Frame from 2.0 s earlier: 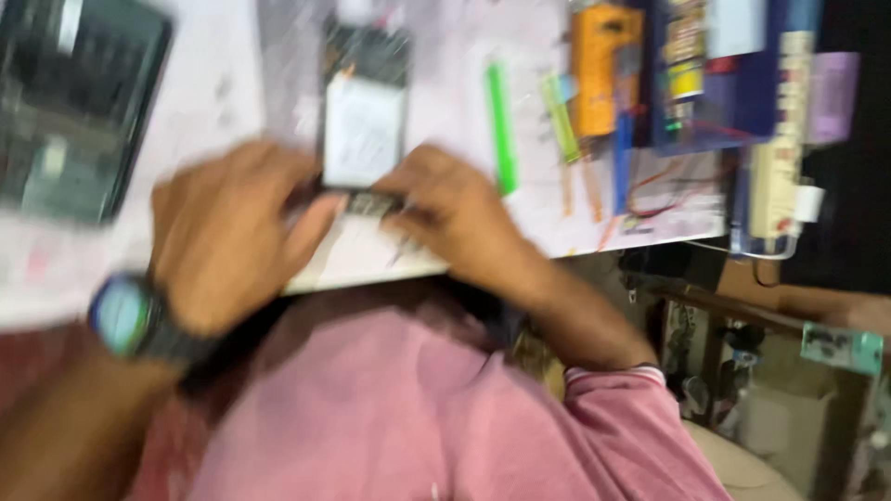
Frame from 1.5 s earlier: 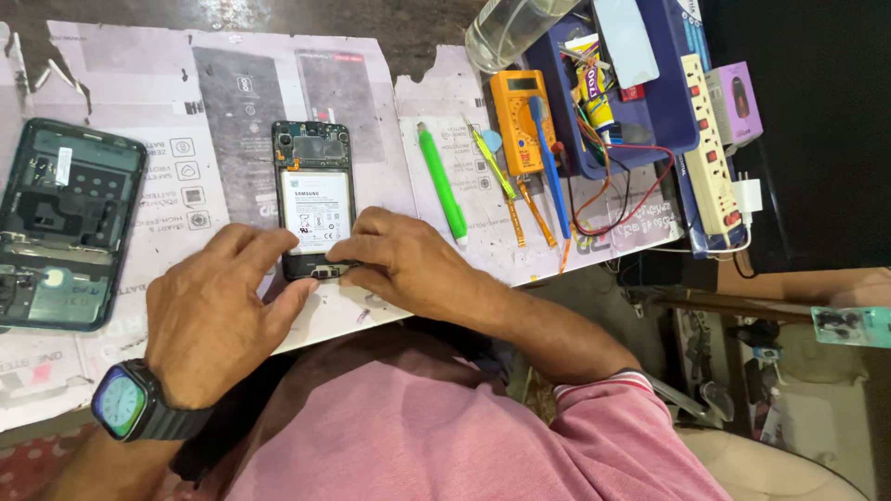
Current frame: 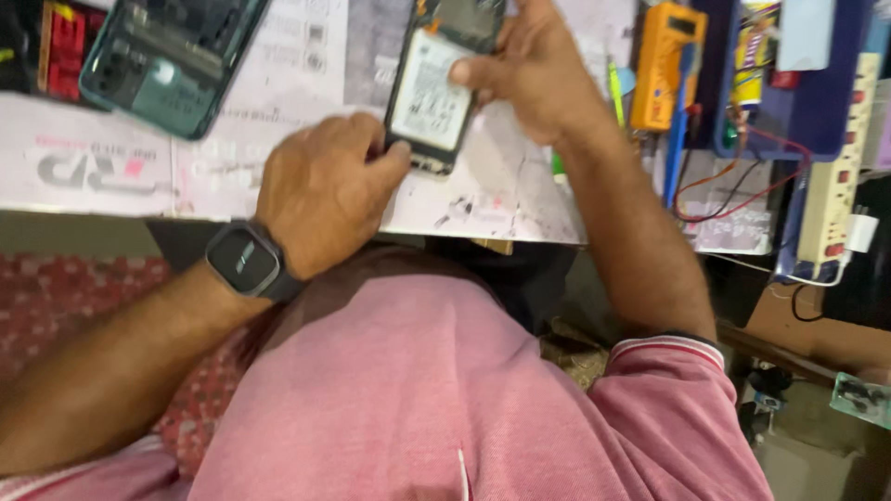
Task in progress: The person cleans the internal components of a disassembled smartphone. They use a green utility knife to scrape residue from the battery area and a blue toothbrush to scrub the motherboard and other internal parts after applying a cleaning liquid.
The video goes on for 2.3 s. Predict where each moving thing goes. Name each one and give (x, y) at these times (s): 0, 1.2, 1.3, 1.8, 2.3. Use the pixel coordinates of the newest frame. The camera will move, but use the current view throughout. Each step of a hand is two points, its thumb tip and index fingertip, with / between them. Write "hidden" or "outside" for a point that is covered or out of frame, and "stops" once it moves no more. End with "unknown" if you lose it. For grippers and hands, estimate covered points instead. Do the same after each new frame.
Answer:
opened smartphone with white battery: (441, 77) (421, 97) (417, 99) (412, 96) (419, 94)
left hand: (386, 167)/(398, 150) (398, 143)/(388, 110) (396, 143)/(386, 110) (395, 149)/(370, 93) (395, 156)/(364, 45)
right hand: (451, 74)/outside (435, 164)/(445, 70) (433, 165)/(444, 71) (436, 167)/(465, 50) (441, 170)/(465, 66)

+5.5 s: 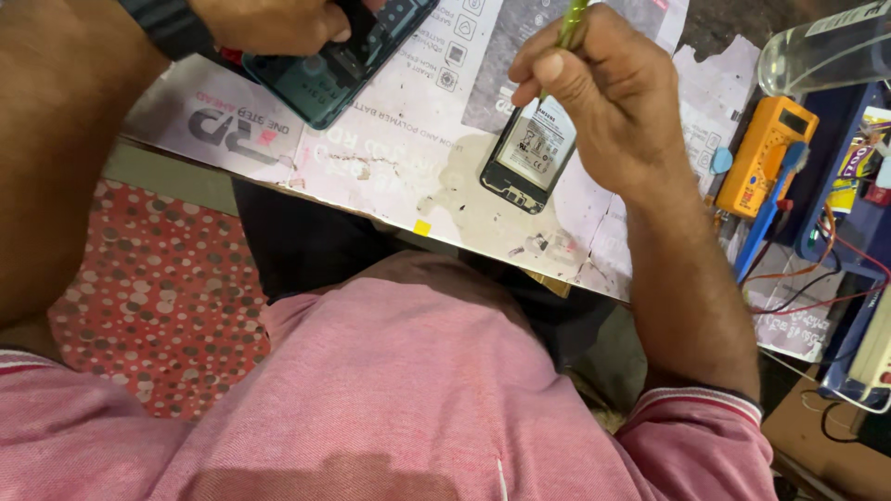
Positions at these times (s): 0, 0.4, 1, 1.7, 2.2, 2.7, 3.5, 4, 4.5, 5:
opened smartphone with white battery: (537, 139) (537, 139) (537, 139) (537, 139) (537, 139) (537, 139) (537, 139) (537, 139) (537, 139) (520, 114)
black motherboard cover plate: hidden (426, 16) (559, 90) (598, 87) (546, 146) (540, 146) (724, 87) (552, 126) (554, 113) (557, 84)
yellow-green precision screwdriver: (569, 28) (603, 51) (653, 82) (684, 110) (588, 220) (612, 205) (814, 146) (634, 153) (593, 164) (620, 90)
right hand: (545, 65)/(533, 73) (579, 81)/(562, 82) (582, 105)/(587, 81) (610, 116)/(627, 88) (566, 166)/(580, 161) (562, 173)/(579, 140) (724, 121)/(747, 100) (552, 166)/(583, 119) (535, 157)/(590, 90) (551, 140)/(589, 62)

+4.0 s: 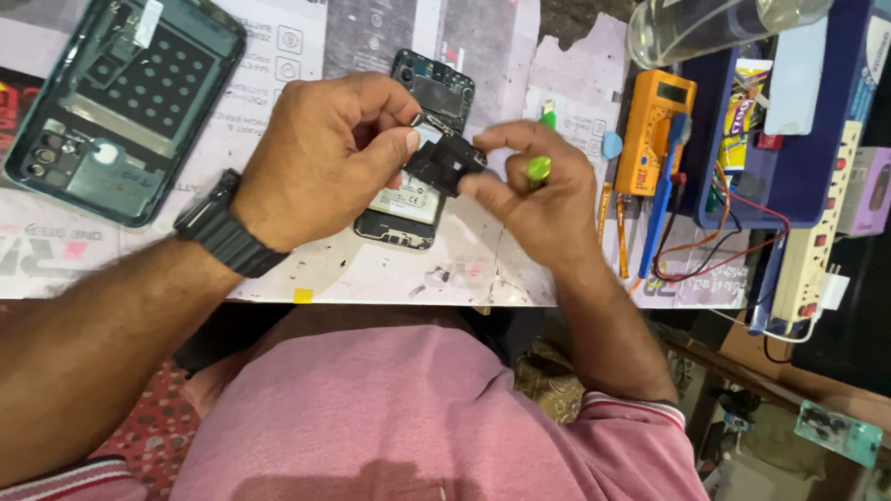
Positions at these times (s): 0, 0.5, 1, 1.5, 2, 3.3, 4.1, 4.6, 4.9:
opened smartphone with white battery: (409, 188) (409, 188) (400, 156) (397, 155) (388, 158) (391, 157) (404, 182) stops
black motherboard cover plate: (444, 156) (443, 143) (448, 102) (426, 95) (451, 145) (458, 181) stops
yellow-green precision screwdriver: (537, 168) (498, 187) (516, 98) (489, 85) (514, 132) (499, 56) (602, 78) (520, 173) (494, 188)
left hand: (413, 136)/(414, 135) (403, 112)/(408, 111) (373, 122)/(371, 90) (373, 128)/(366, 85) (370, 126)/(365, 83) (389, 140)/(372, 94) (119, 56)/(127, 58) (303, 131)/(300, 114) (400, 145)/(402, 125)
right hand: (459, 190)/(481, 138) (442, 180)/(477, 111) (458, 156)/(479, 70) (440, 154)/(454, 65) (465, 195)/(472, 114) (485, 57)/(506, 37) (619, 74)/(635, 59) (491, 210)/(504, 157) (471, 212)/(476, 157)

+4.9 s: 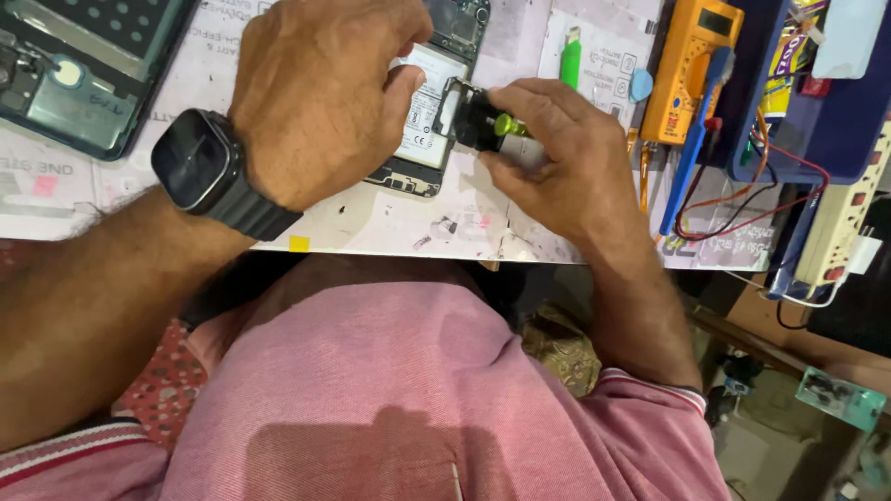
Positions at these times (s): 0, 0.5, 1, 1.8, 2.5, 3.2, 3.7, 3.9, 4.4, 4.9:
black motherboard cover plate: (471, 117) (506, 95) (480, 95) (478, 79) (475, 72) (442, 61) (481, 127) (481, 127) (516, 87) (511, 71)
yellow-green precision screwdriver: (512, 127) (559, 81) (523, 85) (529, 73) (527, 70) (540, 96) (532, 218) (531, 219) (621, 138) (586, 112)
left hand: (410, 71)/(412, 46) (423, 64)/(429, 26) (441, 55)/(433, 59) (434, 32)/(443, 36) (420, 47)/(442, 21) (437, 82)/(450, 39) (461, 103)/(456, 59) (458, 105)/(455, 53) (475, 104)/(476, 62) (482, 122)/(489, 66)
right hand: (486, 156)/(494, 90) (559, 110)/(506, 113) (539, 89)/(493, 101) (539, 74)/(480, 86) (538, 80)/(472, 78) (494, 120)/(496, 121) (502, 142)/(508, 148) (503, 144)/(509, 150) (505, 141)/(546, 116) (505, 121)/(519, 111)

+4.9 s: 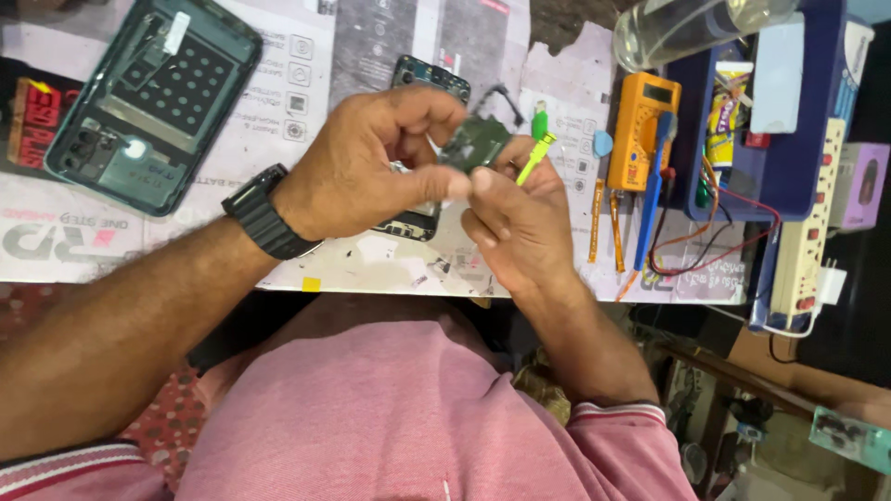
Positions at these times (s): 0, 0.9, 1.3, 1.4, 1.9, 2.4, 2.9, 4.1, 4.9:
black motherboard cover plate: (480, 134) (466, 72) (463, 75) (464, 82) (454, 80) (450, 69) (470, 85) (471, 95) (467, 84)
yellow-green precision screwdriver: (533, 161) (548, 206) stops
clear spray bottle of cleaner: (689, 28) (685, 92) (683, 116) (624, 172) (560, 237) (562, 219) (550, 186) (547, 162) (560, 156)
left hand: (459, 174)/(462, 130) (457, 42)/(480, 38) (440, 66)/(485, 49) (440, 72)/(485, 57) (458, 58)/(469, 76) outside/(504, 19) outside/(523, 54) (449, 14)/(512, 63) outside/(513, 43)

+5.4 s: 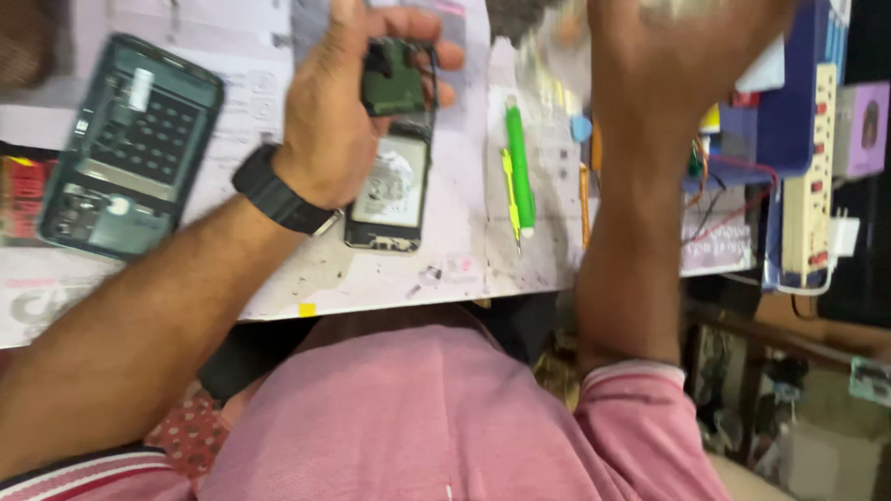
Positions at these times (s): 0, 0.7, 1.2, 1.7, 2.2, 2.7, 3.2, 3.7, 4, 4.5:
black motherboard cover plate: (398, 77) (380, 79) (389, 82) (399, 92) (385, 93) (390, 100) (337, 172) (315, 212) (299, 214) (329, 207)
blue toothbrush: (637, 157) (637, 157) (664, 141) (440, 165) (468, 115) (480, 104) (428, 143) (344, 284) (511, 155) (440, 188)
left hand: (335, 0)/(432, 31) (327, 20)/(399, 68) (338, 21)/(419, 71) outside/(448, 59) outside/(441, 63) outside/(447, 74) (229, 53)/(397, 136) (209, 115)/(369, 172) (229, 130)/(354, 170) (266, 125)/(380, 170)

